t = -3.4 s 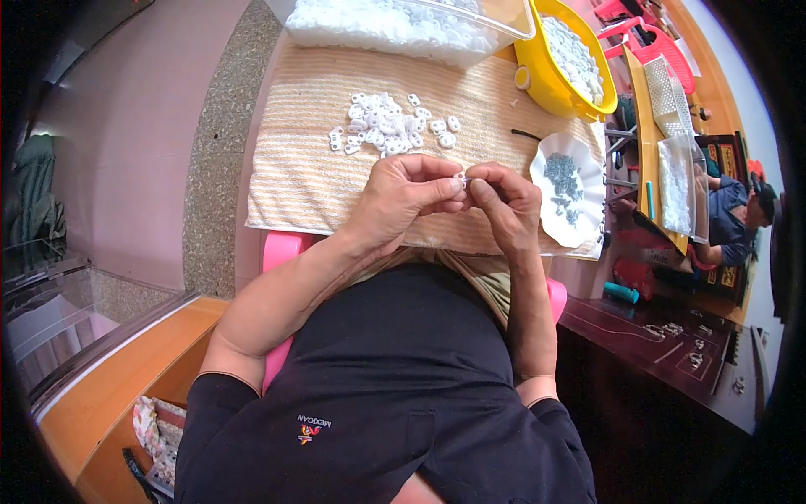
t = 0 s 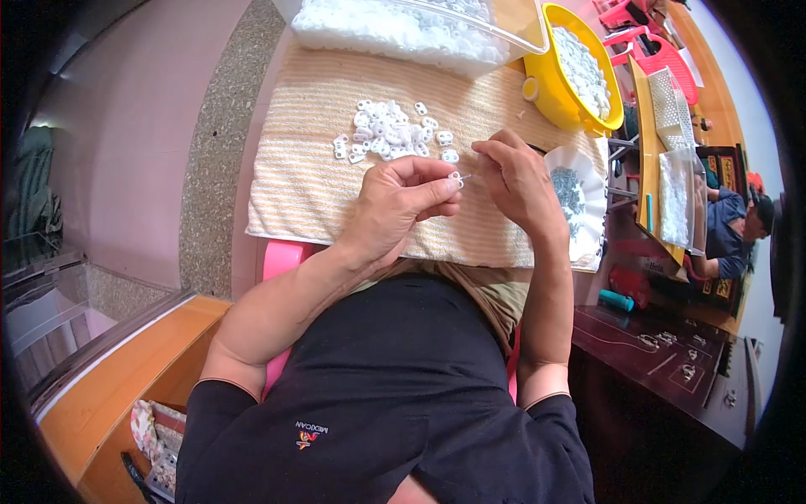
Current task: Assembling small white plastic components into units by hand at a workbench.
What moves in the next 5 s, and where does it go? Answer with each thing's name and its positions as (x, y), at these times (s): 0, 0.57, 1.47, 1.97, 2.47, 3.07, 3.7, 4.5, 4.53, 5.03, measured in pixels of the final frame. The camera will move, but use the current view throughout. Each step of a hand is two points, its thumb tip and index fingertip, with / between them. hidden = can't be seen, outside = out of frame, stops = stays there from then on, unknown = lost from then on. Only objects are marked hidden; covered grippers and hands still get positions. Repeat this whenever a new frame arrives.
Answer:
white oval two-hole cord-lock shell: hidden (472, 154) (471, 173) (477, 167) (475, 163) (474, 165) (474, 175) stops
right hand: (490, 161)/(481, 148) (479, 160)/(473, 148) (470, 186)/(465, 161) (476, 181)/(472, 164) (476, 180)/(471, 166) (476, 196)/(472, 169) (474, 203)/(471, 176) stops

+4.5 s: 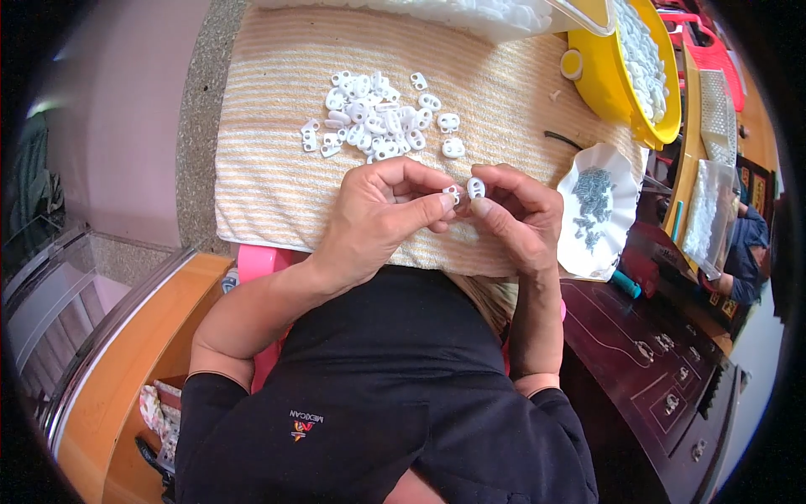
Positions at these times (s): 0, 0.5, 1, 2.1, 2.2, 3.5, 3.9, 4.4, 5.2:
white plastic cord-lock insert: (451, 195) (453, 196) (455, 196) (459, 210) (460, 210) hidden hidden hidden hidden
white oval two-hole cord-lock shell: (476, 189) (472, 191) (469, 193) (469, 209) (469, 209) (493, 142) hidden hidden hidden
left hand: (448, 200)/(450, 187) (449, 199)/(451, 186) (446, 197)/(452, 185) (454, 213)/(450, 209) (454, 214)/(449, 210) (445, 185)/(449, 186) stops
right hand: (476, 207)/(477, 171) (473, 207)/(471, 174) (469, 210)/(468, 175) (472, 225)/(466, 186) (471, 227)/(465, 188) (493, 153)/(498, 141) (641, 86)/(653, 68) (478, 145)/(481, 123) (459, 139)/(462, 127)

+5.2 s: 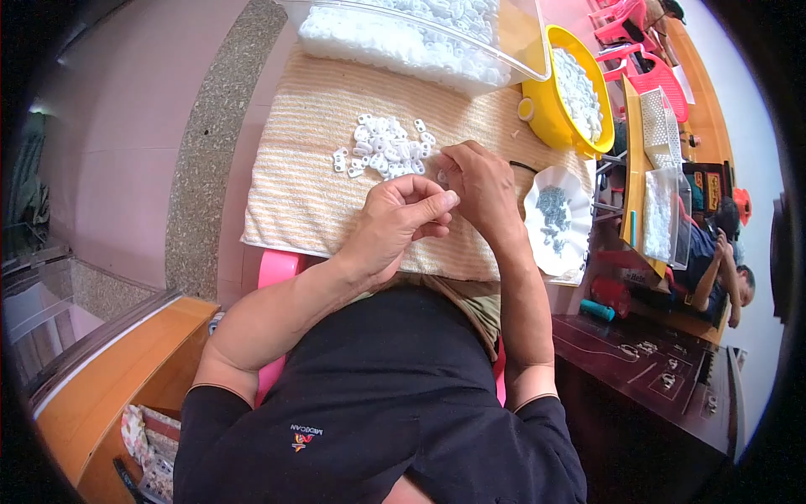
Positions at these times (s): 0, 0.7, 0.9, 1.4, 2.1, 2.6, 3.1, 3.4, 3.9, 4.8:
left hand: (449, 196)/(446, 199) (445, 193)/(443, 195) (445, 192)/(442, 195) (442, 188)/(445, 188) (438, 195)/(443, 189) (444, 201)/(447, 196) (447, 207)/(450, 200) (448, 209)/(451, 201) (449, 210)/(452, 204) (453, 214)/(456, 208)
right hand: (447, 170)/(449, 161) (461, 159)/(463, 157) (465, 157)/(467, 153) (455, 188)/(450, 178) (446, 209)/(448, 201) (545, 211)/(552, 201) (543, 203)/(547, 189) (542, 202)/(545, 189) (545, 208)/(547, 196) (474, 215)/(465, 208)

